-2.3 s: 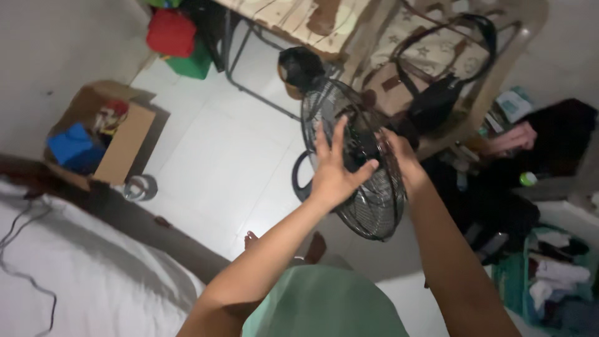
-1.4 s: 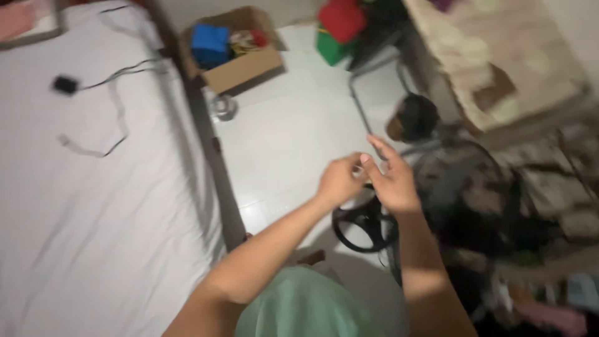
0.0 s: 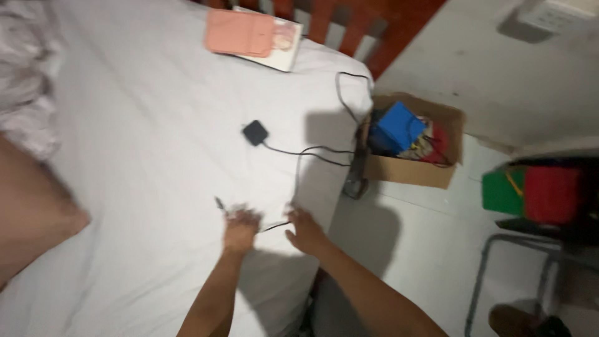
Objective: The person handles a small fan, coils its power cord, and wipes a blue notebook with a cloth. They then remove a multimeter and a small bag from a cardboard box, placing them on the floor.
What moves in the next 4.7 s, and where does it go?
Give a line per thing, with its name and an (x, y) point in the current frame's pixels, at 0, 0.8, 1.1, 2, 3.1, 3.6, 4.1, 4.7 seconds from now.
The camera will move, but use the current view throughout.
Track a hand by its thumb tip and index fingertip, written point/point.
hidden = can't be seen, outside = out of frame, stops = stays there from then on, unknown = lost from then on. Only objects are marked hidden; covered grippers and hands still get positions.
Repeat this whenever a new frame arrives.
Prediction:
black power adapter with cord: (299, 154) (279, 218) (284, 228) (273, 255) (225, 245) (271, 258) (181, 267) (228, 256)
left hand: (256, 222)/(258, 214) outside outside/(108, 305) outside outside/(37, 317) (250, 303)/(226, 267) outside outside
right hand: (284, 230)/(284, 213) (325, 256)/(324, 250) (340, 270)/(342, 262) (297, 320)/(302, 306) (326, 267)/(328, 261) outside/(222, 331) (254, 298)/(257, 295) (266, 254)/(239, 230)

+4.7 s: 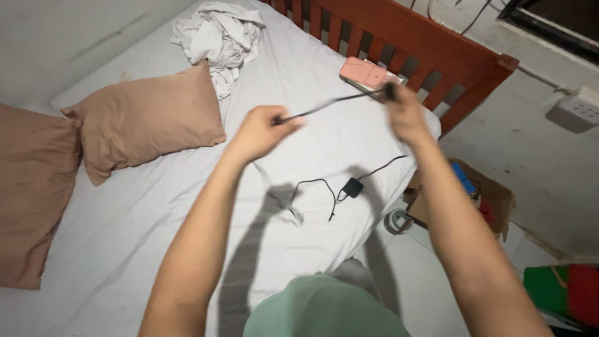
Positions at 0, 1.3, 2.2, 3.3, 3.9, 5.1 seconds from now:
black power adapter with cord: (332, 136) (333, 172) (351, 154) (353, 168) (339, 144) (338, 129)
left hand: (298, 119)/(285, 127) (334, 142)/(319, 141) (304, 96)/(327, 88) (339, 132)/(341, 158) (287, 90)/(307, 99) (277, 79)/(296, 90)
right hand: (387, 102)/(380, 82) (347, 152)/(342, 135) (388, 134)/(390, 130) (363, 150)/(359, 155) (399, 141)/(400, 131) (386, 128)/(389, 120)

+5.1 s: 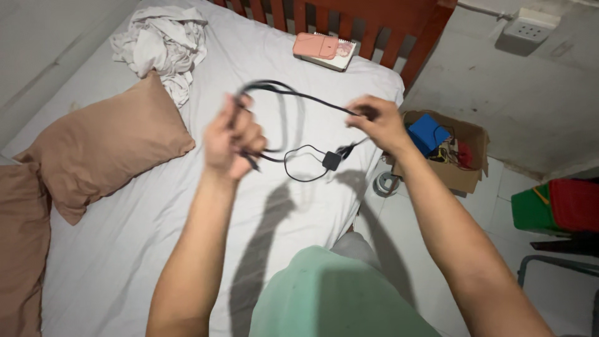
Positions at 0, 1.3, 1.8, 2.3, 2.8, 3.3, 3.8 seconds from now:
black power adapter with cord: (299, 131) (269, 108) (262, 100) (299, 135) (311, 163) (315, 176) (302, 127)
left hand: (225, 97)/(245, 104) (192, 71)/(236, 54) (205, 69)/(195, 41) (322, 121)/(315, 144) (326, 141)/(308, 153) (318, 137)/(307, 168) (273, 84)/(257, 109)
right hand: (348, 120)/(349, 111) (361, 150)/(358, 147) (329, 129)/(327, 127) (315, 144)/(318, 122) (315, 146)/(311, 138) (316, 147)/(319, 154) (335, 157)/(335, 165)

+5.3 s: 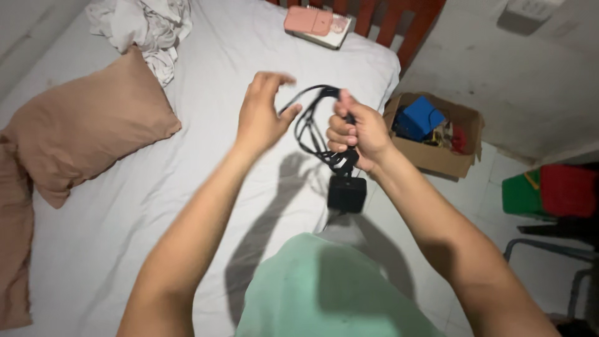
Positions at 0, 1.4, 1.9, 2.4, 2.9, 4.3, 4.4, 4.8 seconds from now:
black power adapter with cord: (331, 140) (340, 111) (339, 107) (347, 99) (339, 101) (338, 124) (341, 119) (333, 114)
left hand: (306, 103)/(295, 91) (316, 125)/(322, 119) (310, 103)/(321, 99) (338, 122)/(316, 88) (325, 125)/(311, 104) (339, 117)/(335, 112) (341, 119)/(331, 116) (345, 100)/(335, 98)
right hand: (348, 91)/(346, 115) (369, 91)/(358, 116) (330, 93)/(334, 106) (345, 65)/(348, 82) (330, 79)/(340, 88) (345, 81)/(343, 107) (357, 70)/(352, 97) (354, 83)/(332, 110)

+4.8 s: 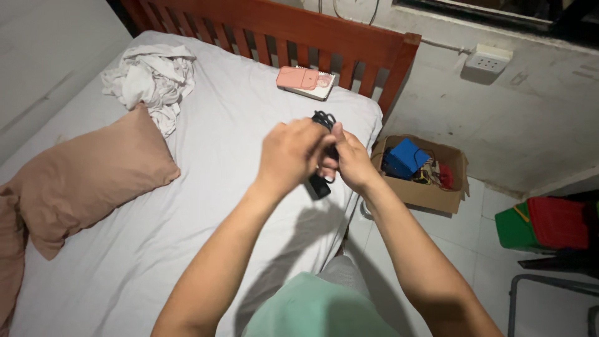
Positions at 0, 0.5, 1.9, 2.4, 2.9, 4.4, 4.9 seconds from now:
black power adapter with cord: (323, 152) (321, 135) (309, 152) (311, 159) (299, 162) (302, 177) (301, 180)
left hand: (332, 140)/(323, 139) (303, 127)/(298, 137) (315, 165)/(318, 151) (298, 150)/(301, 157) (290, 163)/(301, 169) (293, 155)/(294, 161) (288, 158)/(295, 148)
right hand: (341, 126)/(322, 148) (343, 108)/(329, 124) (328, 126)/(319, 127) (313, 138)/(306, 136) (307, 144)/(298, 132) (319, 166)/(301, 160) (305, 177)/(295, 170)

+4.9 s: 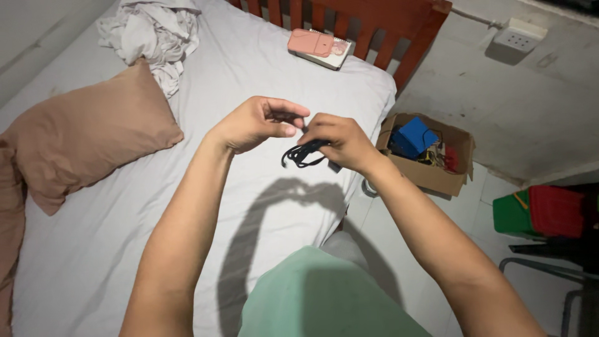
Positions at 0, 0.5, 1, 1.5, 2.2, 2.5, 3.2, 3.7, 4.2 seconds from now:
black power adapter with cord: (307, 152) (307, 157) (306, 161) (318, 154) (319, 145) (319, 149) (330, 158) (334, 163) (337, 143)
left hand: (294, 127)/(302, 117) (290, 104)/(286, 108) (288, 113)/(289, 105) (302, 130)/(304, 125) (301, 118)/(304, 127) (316, 124)/(316, 131) (313, 130)/(313, 126) (316, 135)/(325, 121) (335, 129)/(330, 121)
right hand: (312, 148)/(302, 141) (311, 147)/(316, 132) (309, 151)/(312, 142) (322, 131)/(326, 124) (331, 142)/(327, 129) (329, 145)/(325, 131) (323, 135)/(324, 128) (332, 124)/(329, 121) (341, 131)/(337, 121)

